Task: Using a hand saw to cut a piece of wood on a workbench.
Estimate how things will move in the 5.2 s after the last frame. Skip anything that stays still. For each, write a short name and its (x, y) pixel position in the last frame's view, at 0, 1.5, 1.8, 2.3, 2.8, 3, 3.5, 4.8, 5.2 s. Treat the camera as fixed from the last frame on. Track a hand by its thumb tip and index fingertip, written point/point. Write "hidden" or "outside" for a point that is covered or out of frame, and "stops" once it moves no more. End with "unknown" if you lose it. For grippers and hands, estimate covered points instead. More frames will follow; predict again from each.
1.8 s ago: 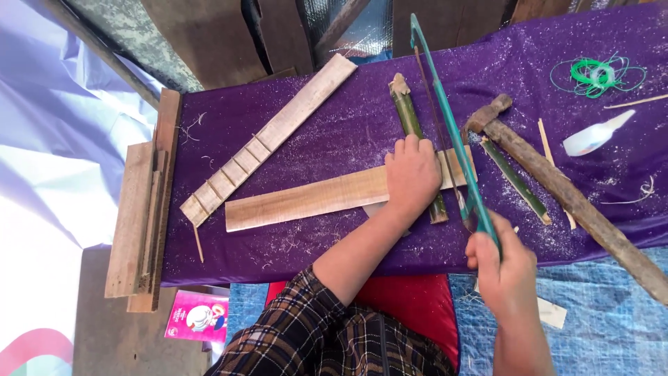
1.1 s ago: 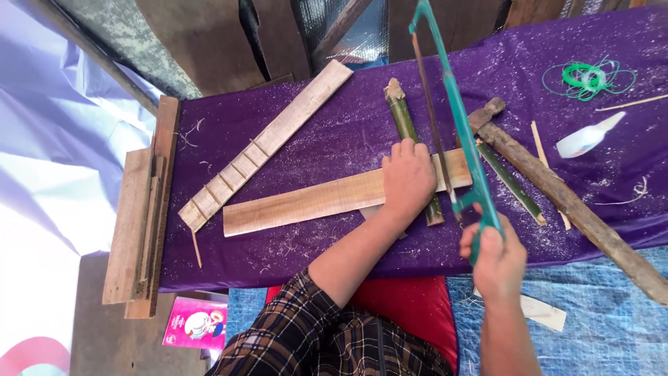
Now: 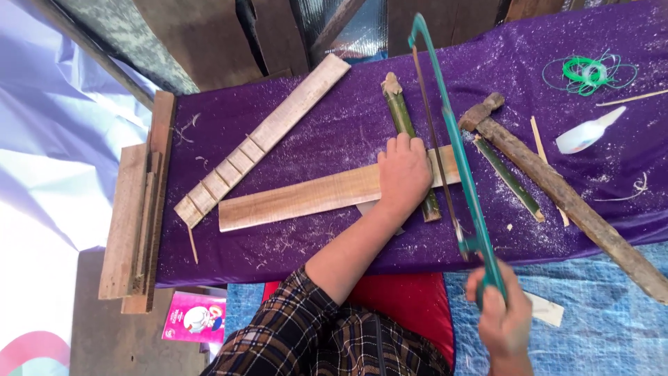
teal hacksaw: (462, 165) (488, 142) (488, 144) (518, 145) (520, 134) (521, 134) (519, 133) (469, 183) (463, 181)
plain light-brown wooden plank: (341, 190) (342, 187) (342, 187) (326, 186) (324, 211) (322, 201) (341, 194) stops
left hand: (416, 152)/(415, 157) (432, 173)/(426, 150) (405, 174)/(404, 151) (356, 196)/(346, 151) (343, 231)/(336, 178) (357, 213)/(348, 167) (411, 207)/(401, 154) (441, 184)/(401, 169) (441, 184)/(401, 170)
right hand: (490, 284)/(474, 267) (473, 264)/(467, 251) (469, 269)/(465, 257) (467, 277)/(456, 268) (465, 274)/(457, 267) (466, 275)/(464, 263) (458, 268)/(462, 264) (472, 313)/(480, 308) (488, 309)/(478, 294)

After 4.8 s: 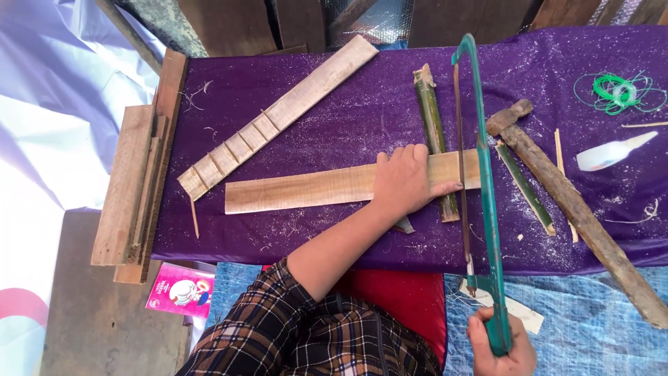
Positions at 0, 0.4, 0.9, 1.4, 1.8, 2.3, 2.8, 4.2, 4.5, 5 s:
teal hacksaw: (487, 188) (484, 186) (478, 159) (483, 196) (470, 193) (458, 130) (471, 194) (466, 116) (469, 204) (459, 111)
right hand: (474, 317)/(482, 313) (495, 316)/(483, 299) (492, 284)/(481, 268) (496, 341)/(490, 316) (487, 341)/(481, 312) (465, 265)/(462, 254) (488, 334)/(472, 317) (480, 251)/(467, 242) (489, 353)/(477, 330) (471, 233)/(463, 224)

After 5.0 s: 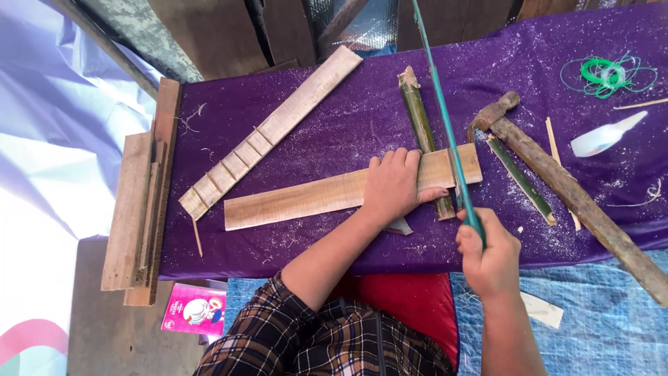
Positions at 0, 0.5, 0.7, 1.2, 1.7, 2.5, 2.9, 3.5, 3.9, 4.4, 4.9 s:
teal hacksaw: (445, 110) (480, 192) (470, 186) (476, 186) (455, 143) (484, 194) (458, 117) (483, 196) (456, 124) (445, 115) (459, 119)
left hand: (448, 192)/(415, 162) (449, 192)/(416, 161) (448, 191)/(415, 161) (448, 191)/(415, 161) (448, 191)/(414, 162) (448, 190)/(415, 162) (446, 191)/(414, 159) (449, 190)/(416, 162) (448, 191)/(414, 162) (437, 155)/(424, 154) (434, 154)/(426, 153)
right hand: (468, 230)/(460, 222) (509, 327)/(489, 310) (508, 325)/(489, 307) (517, 324)/(498, 301) (481, 267)/(468, 253) (519, 333)/(500, 309) (488, 231)/(470, 222) (521, 340)/(499, 315) (483, 240)/(468, 229) (474, 245)/(460, 223) (487, 243)/(467, 228)

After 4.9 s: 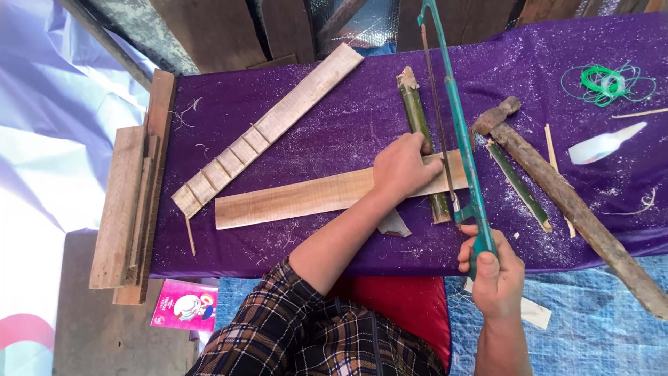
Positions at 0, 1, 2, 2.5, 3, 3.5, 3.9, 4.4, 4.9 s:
teal hacksaw: (460, 125) (457, 137) (440, 199) (445, 190) (454, 141) (452, 209) (434, 125) (444, 224) (429, 145)
left hand: (434, 159)/(425, 157) (436, 155)/(419, 156) (431, 152)/(421, 160) (439, 145)/(421, 160) (435, 151)/(418, 157) stops
right hand: (485, 251)/(465, 234) (465, 250)/(453, 235) (452, 334)/(452, 304) (464, 327)/(450, 303) (479, 265)/(460, 249) (478, 357)/(462, 320) (443, 246)/(440, 226) outside/(454, 335) (430, 264)/(437, 246)

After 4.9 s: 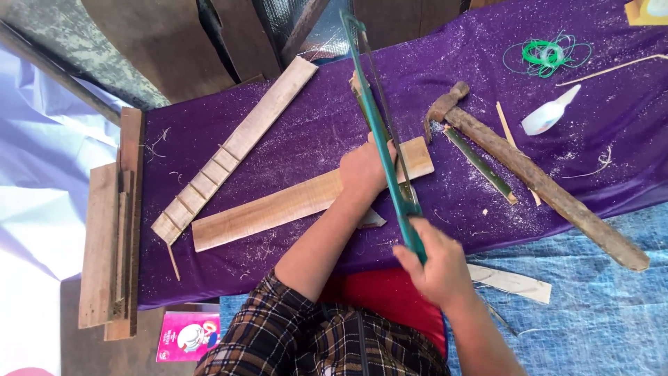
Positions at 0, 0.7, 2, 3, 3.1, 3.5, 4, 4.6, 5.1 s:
teal hacksaw: (379, 136) (377, 135) (387, 172) (378, 146) (382, 142) (406, 203) (382, 132) (384, 166) (404, 206)
right hand: (397, 249)/(405, 231) (397, 246)/(405, 220) (411, 299)/(414, 271) (398, 267)/(403, 249) (403, 265)/(402, 243) (437, 348)/(425, 308) (402, 248)/(401, 232) (412, 288)/(415, 262) (443, 345)/(432, 304)

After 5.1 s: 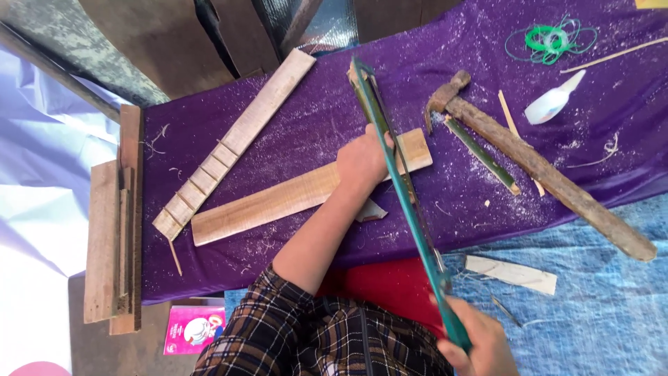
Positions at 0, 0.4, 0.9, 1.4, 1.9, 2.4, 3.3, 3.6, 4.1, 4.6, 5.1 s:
teal hacksaw: (404, 198) (388, 147) (403, 190) (380, 142) (401, 205) (374, 122) (397, 212) (393, 196) (385, 169) (380, 153) (398, 199)
right hand: (444, 337)/(433, 297) (421, 268)/(413, 247) (436, 326)/(424, 294) (402, 265)/(407, 240) (432, 351)/(423, 308) (398, 242)/(400, 223) (426, 362)/(431, 313) (423, 338)/(423, 293) (408, 308)/(407, 277) (406, 282)/(407, 257) (426, 335)/(417, 299)

